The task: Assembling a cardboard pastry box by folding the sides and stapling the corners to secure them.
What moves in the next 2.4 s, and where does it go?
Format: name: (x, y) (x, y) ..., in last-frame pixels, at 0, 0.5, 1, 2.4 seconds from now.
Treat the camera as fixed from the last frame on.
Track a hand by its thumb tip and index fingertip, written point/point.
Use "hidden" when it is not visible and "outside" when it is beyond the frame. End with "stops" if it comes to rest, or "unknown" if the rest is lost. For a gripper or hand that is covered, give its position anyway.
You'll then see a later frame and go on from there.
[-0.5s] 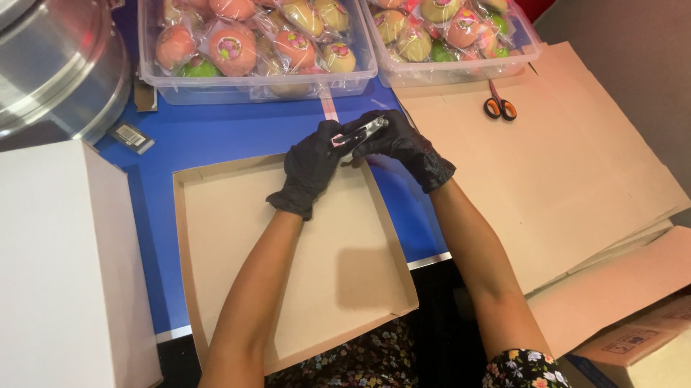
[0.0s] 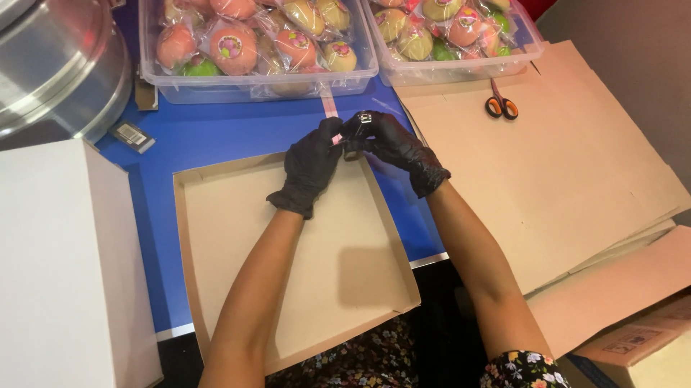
black and silver stapler: (358, 129) (361, 132) (360, 130) (405, 125)
left hand: (343, 144)/(338, 125) (343, 155)/(343, 118) (352, 158)/(344, 122) (327, 126)/(326, 111)
right hand: (345, 147)/(346, 136) (341, 145)/(347, 143) (341, 140)/(347, 142) (395, 122)/(388, 130)

